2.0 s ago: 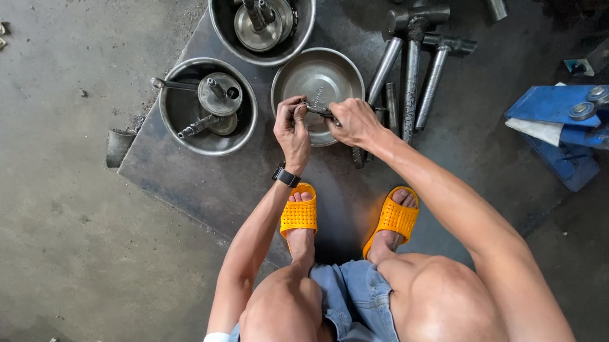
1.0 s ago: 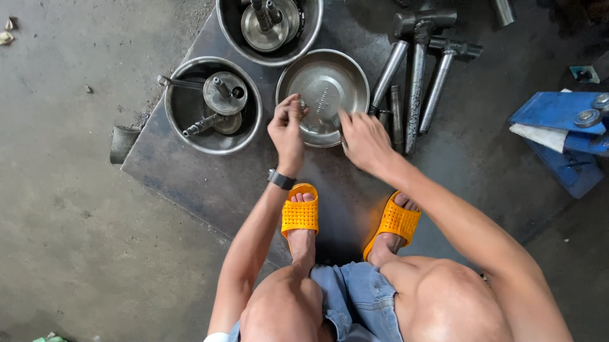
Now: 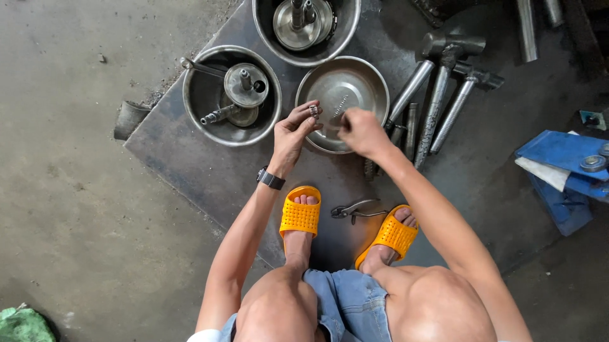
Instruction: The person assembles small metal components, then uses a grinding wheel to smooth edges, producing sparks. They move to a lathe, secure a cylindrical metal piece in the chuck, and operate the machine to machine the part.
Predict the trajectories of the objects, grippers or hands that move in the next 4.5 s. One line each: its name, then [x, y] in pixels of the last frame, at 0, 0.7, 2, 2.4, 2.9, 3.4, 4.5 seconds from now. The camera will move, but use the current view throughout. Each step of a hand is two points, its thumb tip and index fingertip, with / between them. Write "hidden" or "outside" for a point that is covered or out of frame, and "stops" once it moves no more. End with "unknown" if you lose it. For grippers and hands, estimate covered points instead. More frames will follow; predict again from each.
small needle bearing cage: [314, 110] [329, 115] [316, 109] [311, 112] [323, 112] [329, 117] [316, 113]
left hand: [316, 118]/[318, 110] [328, 125]/[332, 116] [316, 118]/[320, 110] [310, 117]/[313, 108] [323, 121]/[326, 113] [328, 126]/[330, 118] [322, 123]/[321, 116]
right hand: [341, 132]/[344, 127] [327, 122]/[334, 115] [329, 124]/[333, 121] [329, 132]/[333, 126] [330, 116]/[329, 109] [331, 117]/[335, 114] [334, 130]/[339, 120]

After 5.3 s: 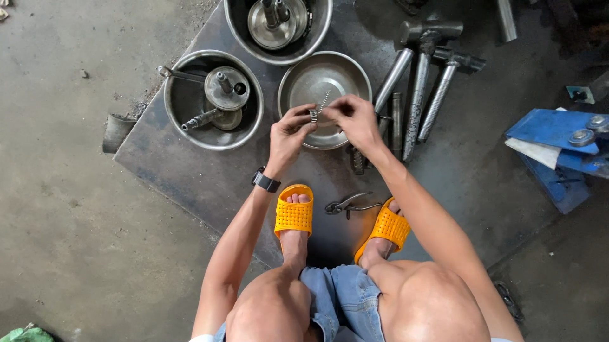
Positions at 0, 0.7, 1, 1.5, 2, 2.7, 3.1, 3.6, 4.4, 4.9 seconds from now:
metal pliers: [345, 204] [359, 156] [337, 121] [331, 122] [327, 122] [327, 120] [352, 189] [348, 198] [471, 102] [471, 102]
small needle bearing cage: [313, 115] [313, 108] [317, 108] [315, 111] [309, 110] [308, 108] [282, 94] [295, 28] stops
shallow steel pan: [324, 98] [324, 98] [324, 98] [324, 98] [324, 98] [324, 98] [324, 98] [324, 98] [331, 121] [397, 144]
row of needle rollers: [325, 99] [325, 99] [325, 99] [325, 99] [325, 99] [325, 99] [325, 99] [325, 99] [411, 157] [410, 145]
left hand: [317, 124]/[316, 117] [312, 116]/[315, 113] [314, 113]/[319, 112] [312, 118]/[319, 120] [307, 118]/[313, 121] [312, 115]/[313, 122] [298, 92]/[296, 101] [302, 65]/[298, 62] [299, 151]/[305, 162] [343, 142]/[345, 120]
right hand: [320, 111]/[326, 109] [354, 169]/[368, 177] [346, 133]/[352, 126] [340, 136]/[350, 139] [335, 134]/[345, 134] [337, 131]/[346, 126] [359, 198]/[353, 180] [361, 205]/[356, 190] [418, 150]/[413, 147] [366, 156]/[376, 148]

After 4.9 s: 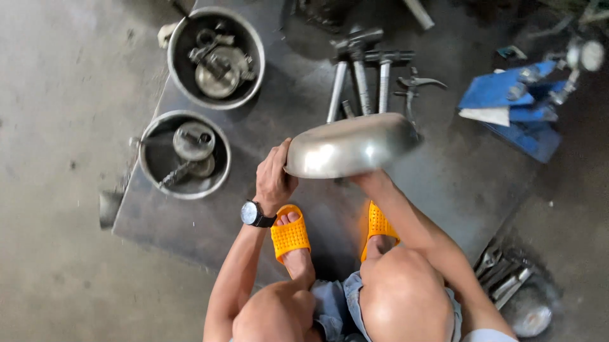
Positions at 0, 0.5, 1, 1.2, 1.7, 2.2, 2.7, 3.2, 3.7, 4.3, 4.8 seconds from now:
shallow steel pan: [350, 146] [276, 137] [264, 138] [250, 124] [259, 91] outside outside outside stops
cylindrical steel pin: [225, 39] [225, 39] [225, 39] [225, 39] [225, 39] [225, 39] [225, 39] hidden hidden hidden outside
left hand: [293, 160]/[289, 141] [241, 168]/[244, 182] [242, 167]/[247, 181] [244, 156]/[248, 163] [246, 133]/[259, 145] outside outside outside [187, 60]/[189, 42] [191, 54]/[193, 48] outside
right hand: [334, 164]/[342, 155] [368, 131]/[366, 129] outside outside outside outside outside unknown

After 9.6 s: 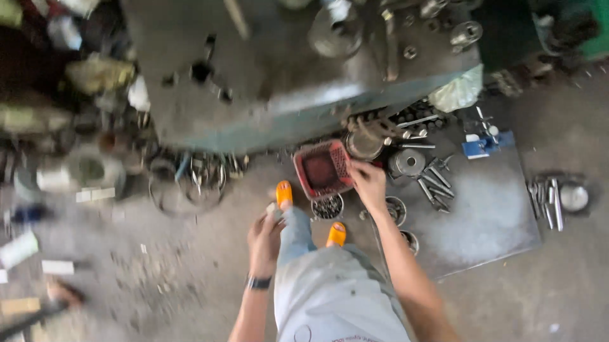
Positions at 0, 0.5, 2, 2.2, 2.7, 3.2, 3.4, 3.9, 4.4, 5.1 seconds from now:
cylindrical steel pin: [273, 212] [373, 274] [401, 314] [397, 312] [398, 320] [401, 336] outside [395, 332] [403, 334] outside
thin metal pick: hidden [402, 284] [414, 313] [419, 326] [412, 323] [413, 335] [410, 331] [408, 333] [399, 310] [404, 319]
left hand: [273, 216]/[275, 213] [371, 284]/[367, 272] [411, 326]/[408, 304] [407, 326]/[402, 301] [412, 334]/[405, 312] outside/[404, 329] outside/[407, 338] [397, 338]/[395, 321] [402, 335]/[406, 323] outside
right hand: [350, 168]/[348, 166] [415, 290]/[418, 290] [418, 314]/[419, 315] [424, 321]/[427, 329] [417, 322]/[420, 326] [417, 334]/[421, 337] [414, 333]/[420, 336] [413, 332]/[417, 332] [400, 311]/[402, 312] [410, 334]/[409, 323]

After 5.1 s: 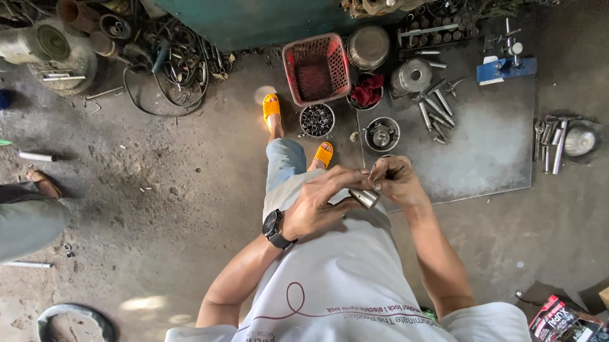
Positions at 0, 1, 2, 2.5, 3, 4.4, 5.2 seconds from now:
cylindrical steel pin: [364, 197] [356, 178] [112, 296] outside outside [89, 288] [125, 263]
thin metal pick: [365, 172] [374, 180] [229, 182] [190, 266] [170, 268] [67, 298] [161, 237]
left hand: [362, 202]/[366, 174] [361, 196]/[356, 161] [126, 298]/[103, 295] outside outside [82, 290]/[84, 265] [134, 262]/[118, 253]
right hand: [369, 185]/[371, 177] [379, 179]/[384, 179] [237, 181]/[241, 181] [193, 261]/[198, 260] [171, 264]/[175, 262] [64, 294]/[72, 293] [162, 237]/[171, 239]

